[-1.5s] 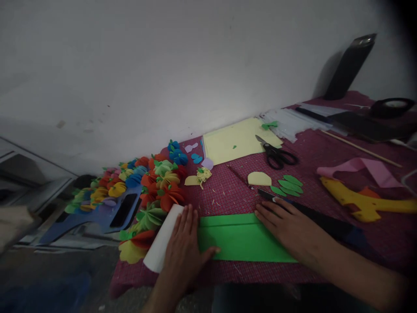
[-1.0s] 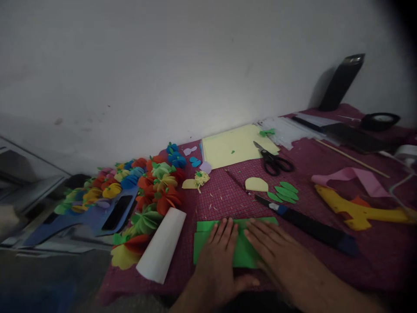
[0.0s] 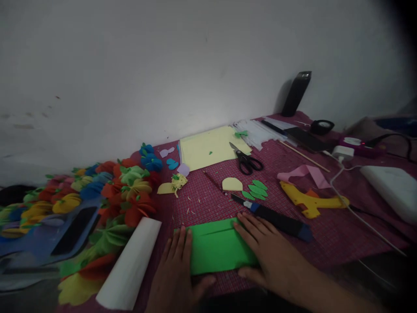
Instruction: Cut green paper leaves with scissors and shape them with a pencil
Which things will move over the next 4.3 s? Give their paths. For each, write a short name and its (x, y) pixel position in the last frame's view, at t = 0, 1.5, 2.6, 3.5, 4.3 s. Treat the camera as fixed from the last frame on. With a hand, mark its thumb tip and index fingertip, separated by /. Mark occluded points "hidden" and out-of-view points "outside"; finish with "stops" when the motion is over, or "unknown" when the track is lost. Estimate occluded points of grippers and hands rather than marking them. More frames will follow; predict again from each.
folded green paper sheet: (214, 247) (219, 261) (219, 243) stops
left hand: (209, 276)/(193, 234) (199, 237)/(206, 227) (189, 221)/(191, 221) (181, 226)/(180, 231) (183, 240)/(197, 219)
right hand: (242, 271)/(233, 226) outside/(235, 312) (231, 218)/(231, 219) (235, 218)/(233, 224) (239, 223)/(232, 227)

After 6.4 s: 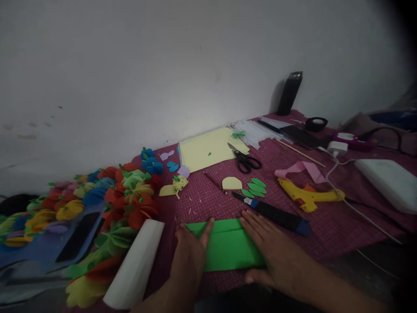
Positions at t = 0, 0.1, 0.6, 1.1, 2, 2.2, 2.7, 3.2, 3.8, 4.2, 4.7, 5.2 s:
folded green paper sheet: (223, 245) (222, 245) (218, 245) (219, 245) (220, 245) (224, 247) (218, 248) (226, 285) (216, 251) (201, 241) (195, 243) (193, 254)
left hand: (192, 242)/(211, 222) (192, 243)/(212, 222) (190, 244)/(204, 221) (176, 247)/(186, 228) (211, 247)/(208, 223) (215, 257)/(215, 230) (227, 288)/(235, 267) (195, 248)/(195, 229) (196, 230)/(192, 204) (200, 254)/(199, 233) (199, 294)/(209, 284) outside/(169, 312)
right hand: (247, 282)/(239, 221) (243, 282)/(235, 222) (223, 289)/(213, 230) (225, 288)/(213, 230) (248, 277)/(239, 222) (267, 258)/(254, 227) (246, 228)/(242, 225) (263, 308)/(249, 262) (239, 285)/(232, 273) (255, 297)/(237, 289) (221, 227)/(222, 228) (234, 248)/(226, 247)

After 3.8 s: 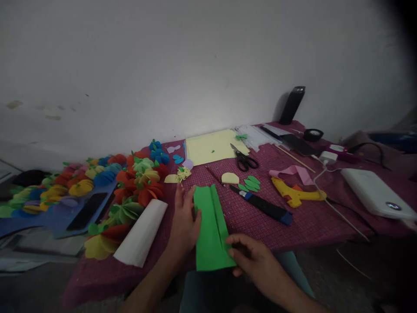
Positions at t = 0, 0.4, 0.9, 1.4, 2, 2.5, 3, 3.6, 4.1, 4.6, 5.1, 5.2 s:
folded green paper sheet: (211, 226) (199, 218) (193, 222) (192, 227) (196, 227) stops
left hand: (196, 209)/(194, 188) (197, 227)/(198, 211) (194, 259)/(202, 253) (158, 273)/(169, 267) (196, 253)/(195, 237) (203, 242)/(202, 242) (202, 242)/(201, 243) (214, 248)/(222, 232) (216, 248)/(224, 229) (220, 249)/(223, 234) (218, 248)/(223, 230) (219, 247)/(223, 230)
right hand: (227, 252)/(223, 245) (239, 261)/(225, 255) (217, 211)/(217, 213) (227, 226)/(220, 225) (228, 231)/(223, 228) (225, 224)/(227, 226) (225, 223)/(228, 225) (228, 223)/(228, 222) (235, 214)/(231, 215) (238, 277)/(222, 234) (240, 258)/(227, 225) (235, 256)/(224, 227)

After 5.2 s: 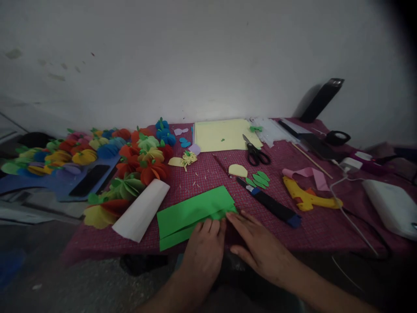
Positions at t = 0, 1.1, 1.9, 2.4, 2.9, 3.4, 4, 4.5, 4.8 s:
left hand: (218, 237)/(224, 220) (201, 250)/(209, 232) (182, 261)/(191, 241) (154, 282)/(165, 275) (218, 263)/(199, 227) (183, 265)/(180, 238) (181, 266)/(189, 239) (175, 266)/(180, 241) (166, 267)/(163, 245)
right hand: (235, 249)/(227, 219) (232, 252)/(225, 217) (233, 252)/(226, 216) (232, 253)/(226, 216) (231, 253)/(225, 217) (233, 251)/(228, 216) (191, 307)/(192, 240) (235, 269)/(232, 213) (239, 254)/(242, 210)

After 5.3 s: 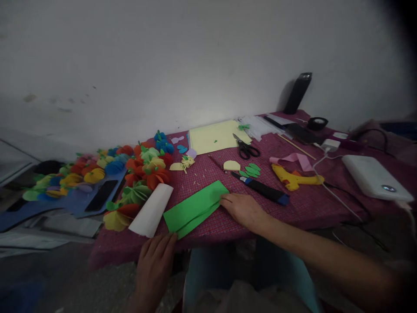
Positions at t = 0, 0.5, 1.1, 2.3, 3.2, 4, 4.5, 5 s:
folded green paper sheet: (197, 209) (213, 204) (215, 206) (221, 199) stops
black and blue utility knife: (262, 189) (262, 189) (262, 189) (261, 188) (291, 254) (282, 240) (284, 236) (277, 231)
left hand: (169, 247)/(178, 236) (243, 234)/(238, 222) (222, 207)/(228, 199) (227, 203)/(231, 193) (225, 208)/(241, 199) (229, 211)/(242, 210) (227, 211)/(243, 206) (226, 210)/(242, 205)
right hand: (226, 204)/(220, 205) (233, 183)/(225, 179) (239, 211)/(234, 206) (257, 191)/(253, 186) (305, 266)/(274, 240) (286, 245)/(263, 226) (291, 242)/(267, 225) (284, 236)/(261, 218)

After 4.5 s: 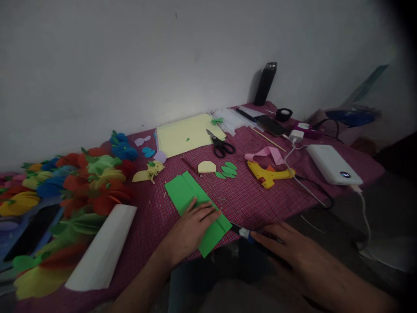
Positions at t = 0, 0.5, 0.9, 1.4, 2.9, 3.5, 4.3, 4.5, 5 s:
black and blue utility knife: (266, 246) (257, 240) (258, 242) (257, 238) (252, 230) (249, 224) (238, 217) stops
left hand: (204, 225)/(222, 215) (203, 224)/(221, 215) (204, 224)/(220, 215) (204, 223)/(218, 219) (210, 222)/(210, 197) (210, 223)/(210, 196) (209, 223)/(209, 193) (210, 224)/(209, 194) (202, 208)/(201, 187)
right hand: (274, 252)/(248, 238) (266, 245)/(241, 229) (269, 250)/(242, 232) (264, 246)/(241, 229) (256, 236)/(235, 220) (254, 231)/(234, 215) (242, 225)/(225, 209) stops

